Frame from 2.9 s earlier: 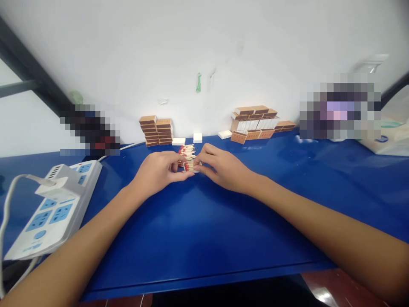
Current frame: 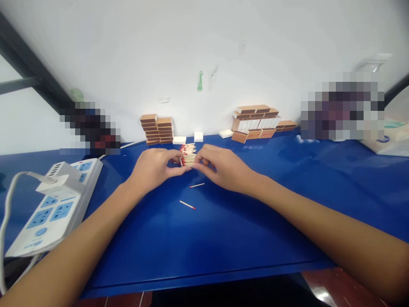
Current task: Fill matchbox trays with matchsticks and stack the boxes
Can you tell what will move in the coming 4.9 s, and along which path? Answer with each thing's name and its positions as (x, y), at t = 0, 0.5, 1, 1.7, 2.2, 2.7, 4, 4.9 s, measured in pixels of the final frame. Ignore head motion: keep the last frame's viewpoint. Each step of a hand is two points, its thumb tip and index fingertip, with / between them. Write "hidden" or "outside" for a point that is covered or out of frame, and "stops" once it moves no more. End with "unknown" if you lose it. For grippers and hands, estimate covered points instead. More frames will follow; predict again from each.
white matchbox tray full of matches: (189, 161) (195, 166) (195, 168) (192, 163) (197, 169) (198, 167) (202, 179) (201, 180)
red-tipped matchstick: (187, 205) (187, 205) (187, 205) (185, 204) (191, 162) (195, 161) hidden hidden
red-tipped matchstick: (197, 185) (194, 161) (194, 166) hidden hidden hidden hidden hidden
left hand: (187, 168)/(184, 159) (192, 174)/(187, 162) (196, 175)/(189, 165) (188, 170)/(185, 160) (194, 176)/(190, 165) (196, 174)/(192, 165) (200, 188)/(192, 180) (201, 190)/(192, 182)
right hand: (195, 168)/(198, 169) (198, 162)/(202, 164) (198, 165)/(198, 167) (183, 203)/(190, 203) (199, 160)/(193, 162) (199, 156)/(200, 158) (200, 167)/(202, 169) (270, 108)/(271, 112)

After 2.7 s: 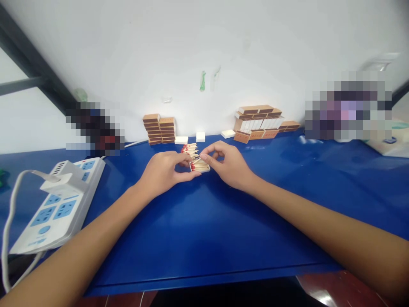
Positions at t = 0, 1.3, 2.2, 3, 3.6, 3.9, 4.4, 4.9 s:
white matchbox tray full of matches: (200, 166) (204, 178) (203, 179) (205, 173) (204, 172) (205, 172) (204, 173) (196, 156)
brown matchbox sleeve: (290, 124) (290, 124) hidden (289, 120) (303, 111) (300, 111) (305, 108) hidden
left hand: (199, 173)/(195, 164) (202, 187)/(194, 179) (203, 189)/(194, 181) (202, 181)/(196, 172) (202, 180)/(196, 171) (202, 181)/(197, 171) (202, 181)/(196, 172) (196, 164)/(188, 156)
right hand: (201, 155)/(202, 157) (202, 166)/(204, 168) (274, 107)/(275, 111) (296, 119)/(297, 119) (312, 110)/(312, 108) (309, 111)/(307, 107) (314, 107)/(312, 103) unknown

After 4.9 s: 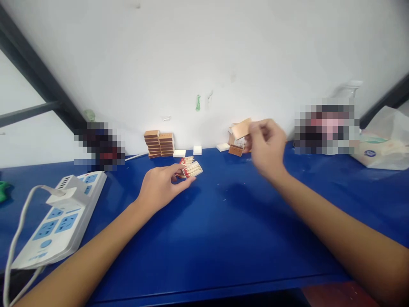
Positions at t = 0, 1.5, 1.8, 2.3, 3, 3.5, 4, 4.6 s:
white matchbox tray full of matches: (192, 171) (193, 170) (195, 172) (194, 180) hidden hidden hidden hidden
brown matchbox sleeve: hidden (207, 162) (208, 163) (197, 177) (197, 179) (197, 172) (198, 173) (208, 161)
left hand: (192, 178)/(185, 170) (196, 181)/(188, 169) (197, 183)/(190, 169) (202, 195)/(191, 171) (202, 195)/(189, 183) (196, 184)/(191, 170) (197, 185)/(193, 168) (191, 177)/(190, 173)

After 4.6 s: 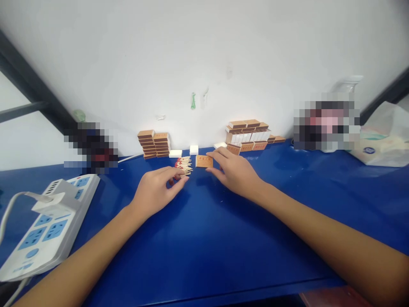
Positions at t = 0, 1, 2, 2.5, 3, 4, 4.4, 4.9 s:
brown matchbox sleeve: (204, 161) (160, 133) stops
white matchbox tray: (194, 150) (194, 150) (194, 150) (194, 150) (202, 149) (223, 187) (219, 184) (202, 176)
small bunch of matchsticks: hidden hidden hidden hidden hidden (184, 157) (184, 157) (194, 155)
left hand: (187, 179)/(185, 174) (186, 182)/(185, 183) (150, 159)/(143, 149) (200, 170)/(196, 166) (204, 154)/(200, 155) (225, 198)/(225, 184) (221, 194)/(221, 178) (203, 183)/(200, 163)
right hand: (209, 167)/(207, 156) (163, 141)/(164, 130) (193, 148)/(195, 149) (227, 151)/(228, 154) (229, 149)/(229, 153) (186, 158)/(186, 157) (187, 160)/(190, 163) (201, 155)/(203, 158)

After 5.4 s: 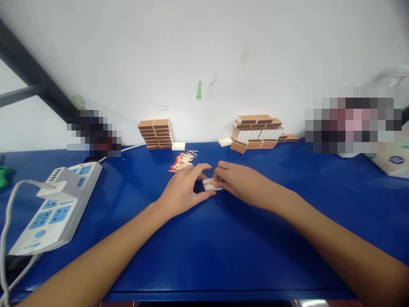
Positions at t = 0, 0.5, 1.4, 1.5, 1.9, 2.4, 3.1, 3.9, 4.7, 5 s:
white matchbox tray: (212, 184) (213, 184) (214, 185) (214, 184) (214, 185) (215, 185) (219, 188) (220, 189) (217, 183) (214, 184)
small bunch of matchsticks: hidden hidden hidden hidden hidden hidden hidden (189, 153) (205, 157) (217, 176)
left hand: (213, 193)/(212, 168) (215, 192)/(213, 170) (215, 192)/(214, 170) (215, 192)/(214, 170) (216, 193)/(215, 173) (215, 193)/(214, 171) (218, 197)/(218, 175) (219, 198)/(219, 178) (215, 192)/(212, 173) (214, 192)/(208, 174)
right hand: (216, 181)/(219, 185) (220, 181)/(221, 184) (213, 182)/(216, 184) (214, 181)/(216, 183) (213, 187)/(212, 188) (218, 183)/(216, 183) (214, 169)/(215, 170) (190, 155)/(195, 154) (210, 162)/(214, 164) (221, 180)/(227, 180)

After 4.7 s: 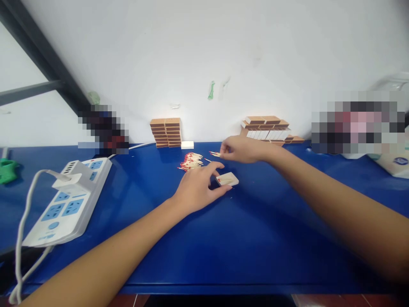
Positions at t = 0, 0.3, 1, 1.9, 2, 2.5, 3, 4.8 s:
small bunch of matchsticks: (215, 154) (229, 172) (228, 181) (225, 181) (226, 181) (227, 186) (228, 186) hidden
right hand: (220, 159)/(224, 162) (235, 175)/(238, 177) (239, 181)/(238, 182) (233, 181)/(234, 184) (232, 180)/(233, 183) (228, 182)/(229, 185) (227, 183)/(231, 186) (349, 120)/(389, 106)

